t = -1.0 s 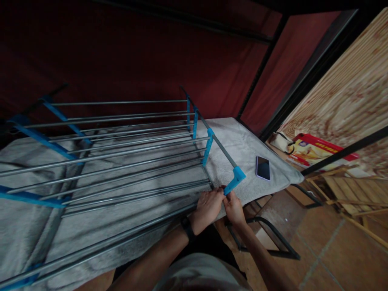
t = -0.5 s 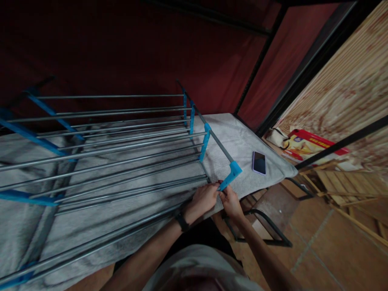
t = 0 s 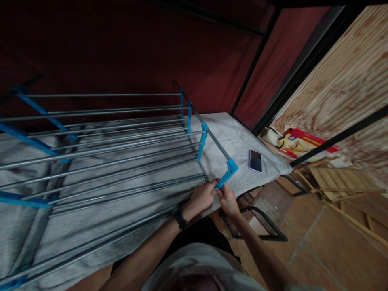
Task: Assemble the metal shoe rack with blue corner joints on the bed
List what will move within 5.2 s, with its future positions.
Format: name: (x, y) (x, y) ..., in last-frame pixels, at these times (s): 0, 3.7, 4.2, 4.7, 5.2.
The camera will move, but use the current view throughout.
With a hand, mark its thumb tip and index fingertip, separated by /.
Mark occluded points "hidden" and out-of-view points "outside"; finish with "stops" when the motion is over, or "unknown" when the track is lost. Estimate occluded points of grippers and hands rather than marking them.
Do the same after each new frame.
metal shoe rack with blue joints: (130, 149) (133, 172) (140, 168) (137, 168) (134, 169)
metal rod: (136, 220) (157, 218) (149, 221) (151, 218) (151, 218)
left hand: (215, 191)/(220, 182) outside/(20, 249) outside/(22, 271) (32, 290)/(38, 270) (29, 285)/(38, 270)
right hand: (217, 190)/(214, 182) (214, 182)/(206, 177) (182, 237)/(173, 237) (118, 245)/(113, 242) (117, 245)/(114, 242)

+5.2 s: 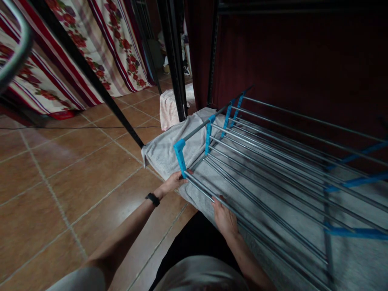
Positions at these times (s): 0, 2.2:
left hand: (191, 181)/(192, 177) (186, 166)/(191, 166)

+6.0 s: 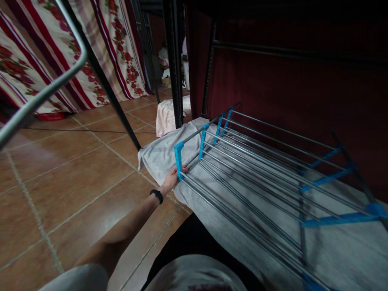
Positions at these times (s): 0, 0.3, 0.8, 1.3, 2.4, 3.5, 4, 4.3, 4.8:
metal shoe rack with blue joints: (249, 178) (249, 177) (248, 174) (246, 172) (249, 174) (251, 177) (251, 177) (252, 176) (254, 170)
metal rod: (242, 206) (242, 206) (242, 206) (242, 206) (244, 193) (235, 210) (235, 210) (235, 210) (233, 208)
left hand: (184, 170)/(185, 169) (186, 171)/(185, 169) (181, 177)/(188, 173) (181, 177)/(188, 174) (172, 155)/(176, 156) (171, 147)/(184, 151) stops

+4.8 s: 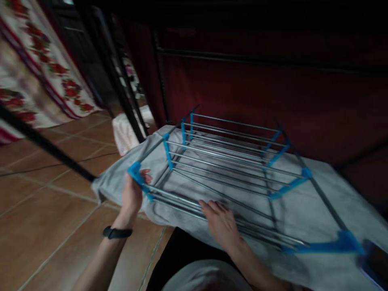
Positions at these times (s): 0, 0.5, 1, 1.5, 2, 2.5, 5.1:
metal shoe rack with blue joints: (219, 168) (230, 161) (230, 161) (225, 159) (223, 160) (223, 160) (218, 170)
metal rod: (209, 211) (206, 204) (216, 205) (218, 206) (217, 206) (216, 206) (204, 209)
left hand: (127, 171)/(148, 170) (193, 203)/(202, 193) (199, 208)/(202, 200) (199, 208)/(202, 203) (198, 207)/(200, 204) (195, 207)/(198, 203) (127, 182)/(116, 173)
right hand: (206, 211)/(199, 202) (205, 208)/(202, 202) (245, 237)/(237, 225) (310, 247)/(309, 231) (302, 248)/(309, 232) (301, 247)/(309, 232) (212, 192)/(206, 187)

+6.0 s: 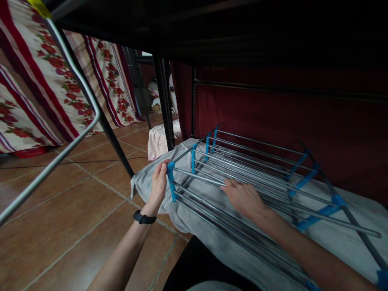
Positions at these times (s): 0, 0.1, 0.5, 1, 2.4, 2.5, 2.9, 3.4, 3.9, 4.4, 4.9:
metal shoe rack with blue joints: (242, 186) (242, 186) (243, 186) (242, 187) (241, 186) (241, 186) (241, 186) (241, 186) (241, 186) (247, 181) (251, 181)
metal rod: (242, 191) (242, 194) (240, 203) (238, 206) (232, 208) (233, 208) (232, 209) (230, 210) (227, 211) (234, 209) (238, 209)
left hand: (166, 164)/(170, 161) (166, 163)/(171, 161) (167, 163)/(174, 161) (167, 163)/(174, 162) (205, 197)/(215, 190) (210, 199)/(219, 194) (208, 197)/(220, 195) (224, 208)/(237, 205) (246, 219)/(260, 220) (245, 219)/(264, 220) (246, 218)/(268, 222)
right hand: (223, 187)/(228, 189) (224, 189)/(228, 192) (223, 198)/(227, 201) (222, 200)/(226, 204) (219, 202)/(222, 205) (219, 203)/(221, 204) (254, 230)/(255, 220) (274, 242)/(272, 231) (333, 269)/(330, 246) outside/(377, 258) outside/(364, 258)

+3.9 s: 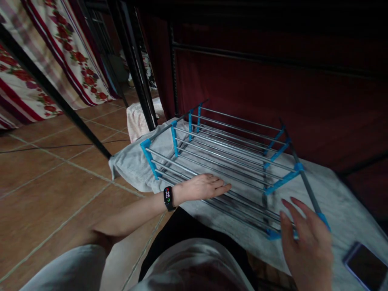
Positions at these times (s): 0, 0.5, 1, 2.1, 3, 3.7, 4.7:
metal shoe rack with blue joints: (219, 157) (224, 156) (228, 156) (227, 155) (220, 156) (226, 155) (218, 156)
metal rod: (205, 184) (215, 182) (220, 181) (220, 180) (208, 178) (219, 180) (207, 177)
left hand: (219, 188)/(231, 188) (218, 188)/(234, 188) (220, 187)/(238, 189) (222, 184)/(239, 185) (221, 188)/(237, 187) (215, 183)/(236, 184) (227, 193)/(236, 183)
right hand: (280, 217)/(282, 201) (336, 224)/(314, 207) (333, 222)/(306, 208) (332, 221)/(311, 209) (326, 224)/(313, 214) (328, 223)/(304, 210) (329, 229)/(306, 213)

